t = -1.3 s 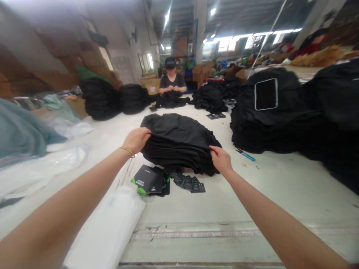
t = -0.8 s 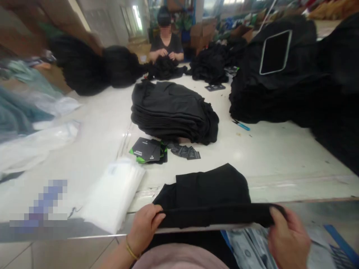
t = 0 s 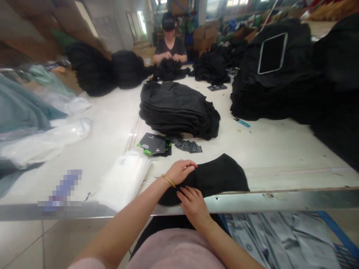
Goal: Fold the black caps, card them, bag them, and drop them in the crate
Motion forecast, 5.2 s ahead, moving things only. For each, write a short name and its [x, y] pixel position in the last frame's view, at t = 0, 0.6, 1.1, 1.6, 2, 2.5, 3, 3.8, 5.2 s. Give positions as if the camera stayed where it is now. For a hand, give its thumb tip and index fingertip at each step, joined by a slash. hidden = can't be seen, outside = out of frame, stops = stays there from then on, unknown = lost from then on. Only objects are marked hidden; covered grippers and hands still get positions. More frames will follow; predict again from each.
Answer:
black cap: [210, 178] [216, 181] [216, 189] [200, 195] [195, 199] [199, 191] [205, 179] [206, 179] [202, 184]
black and green header card: [152, 143] [152, 143] [152, 143] [152, 143] [152, 143] [152, 141] [200, 185] stops
pile of small dark tags: [188, 146] [188, 146] [188, 146] [188, 146] [188, 146] [188, 146] [188, 146] [191, 148] [191, 158]
left hand: [191, 168]/[194, 169] [200, 188]/[199, 177] [207, 176]/[201, 178] [204, 188]/[198, 182] [196, 185]/[191, 173] [148, 140]/[143, 137] [184, 158]/[183, 154] [181, 138]/[179, 138] [175, 162]/[175, 161]
right hand: [184, 203]/[176, 194] [222, 202]/[227, 190] [230, 186]/[223, 186] [214, 199]/[208, 199] [202, 194]/[198, 187] [202, 188]/[199, 185] [204, 181]/[203, 176] [208, 182]/[205, 179] [205, 183]/[204, 179]

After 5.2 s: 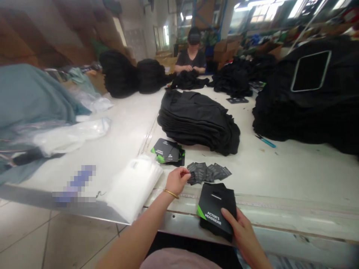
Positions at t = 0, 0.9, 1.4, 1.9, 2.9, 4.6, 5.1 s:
black cap: [221, 208] [210, 214] [209, 215] [211, 241] [203, 211] hidden hidden
black and green header card: [215, 208] [204, 217] [205, 218] [216, 238] hidden hidden hidden
pile of small dark tags: [209, 173] [209, 173] [209, 173] [209, 173] [209, 173] [204, 167] [204, 166]
small dark tag: [191, 178] [207, 214] [208, 214] [219, 237] hidden hidden hidden
frosted plastic bag: hidden [136, 184] [137, 182] [184, 204] [199, 206] outside hidden
left hand: [189, 174]/[189, 173] [142, 174]/[140, 168] [138, 175]/[141, 174] [191, 218]/[197, 222] [213, 251]/[236, 246] [213, 185]/[212, 177] [180, 117]/[181, 113]
right hand: [223, 206]/[220, 199] [210, 216]/[208, 207] [210, 217]/[209, 206] [220, 235]/[214, 228] [206, 222]/[202, 214] outside [269, 157]/[264, 155]

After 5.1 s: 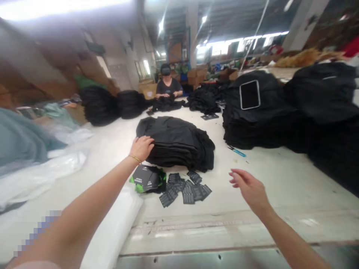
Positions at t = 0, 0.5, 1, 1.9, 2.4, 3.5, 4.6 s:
black cap: [174, 131] [171, 131] [197, 224] [197, 226] [220, 228] [234, 241] [207, 266]
left hand: [154, 144]/[155, 140] [143, 134]/[146, 133] [150, 248]/[146, 250] [164, 212]/[167, 206] [194, 226]/[197, 231] [220, 222]/[210, 211] [147, 176]/[137, 171]
right hand: [233, 173]/[231, 171] [199, 145]/[196, 144] [276, 243]/[275, 235] [197, 249]/[192, 227] [227, 244]/[219, 237] [243, 249]/[242, 240] [211, 249]/[207, 241]

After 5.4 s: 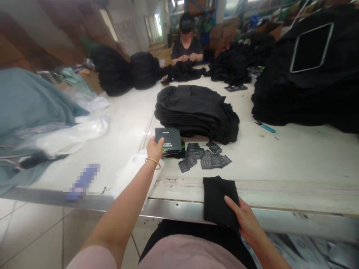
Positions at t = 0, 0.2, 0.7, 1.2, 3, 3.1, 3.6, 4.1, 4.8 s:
black cap: [220, 202] [220, 202] [221, 197] [223, 199] [220, 219] [227, 214] [227, 227] [208, 200] [199, 214]
black and green header card: [164, 143] [163, 142] [216, 201] [216, 200] [225, 213] [233, 209] [220, 225] hidden hidden
small dark tag: hidden hidden [184, 165] [200, 176] [230, 218] [237, 214] [225, 226] hidden hidden
frosted plastic bag: hidden hidden [138, 180] [138, 180] [190, 195] [196, 194] [200, 193] [208, 199] [202, 216]
right hand: [224, 195]/[222, 189] [224, 196]/[222, 189] [224, 199]/[223, 190] [224, 198]/[222, 189] [230, 217]/[224, 213] [235, 214]/[230, 211] [224, 219]/[215, 209] [209, 216]/[204, 203] [223, 194]/[226, 203]

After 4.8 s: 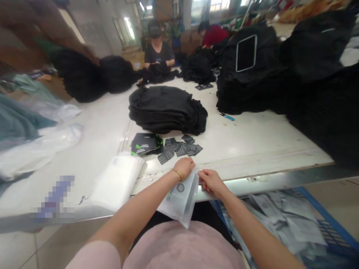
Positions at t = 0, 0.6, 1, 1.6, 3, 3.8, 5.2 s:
black cap: [178, 197] [172, 198] [180, 185] hidden hidden hidden hidden
black cap: [165, 101] [165, 101] [165, 101] [165, 101] [192, 155] [191, 176] [210, 177]
frosted plastic bag: [179, 197] [174, 198] [182, 183] [288, 221] hidden hidden hidden
left hand: [192, 161]/[192, 164] [193, 175]/[192, 177] [185, 153]/[185, 156] [187, 169]/[185, 166] [161, 177]/[158, 176] [154, 178]/[152, 179] [199, 163]/[198, 168]
right hand: [197, 176]/[199, 183] [193, 175]/[196, 181] [199, 201]/[199, 197] unknown

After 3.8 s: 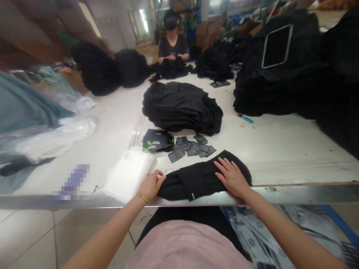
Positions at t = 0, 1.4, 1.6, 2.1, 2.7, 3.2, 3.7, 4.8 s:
black cap: [202, 178] [224, 182] [224, 183] [205, 190] [204, 185] [210, 182] [207, 182] [202, 182]
black and green header card: [155, 140] [155, 140] [155, 140] [155, 140] [158, 138] [157, 137] [201, 185] [199, 185]
small dark tag: hidden hidden hidden hidden hidden hidden [174, 155] [200, 181]
left hand: [164, 176]/[162, 177] [212, 165]/[210, 171] [217, 168]/[207, 168] [205, 183]/[202, 177] [159, 138]/[145, 130] [156, 135]/[151, 127] [186, 167]/[182, 160] [137, 165]/[137, 163]
right hand: [217, 175]/[214, 164] [235, 187]/[230, 185] [231, 185]/[228, 183] [225, 193]/[219, 193] [206, 182]/[204, 178] [214, 180]/[208, 179] [209, 182]/[208, 177] [202, 183]/[202, 177]

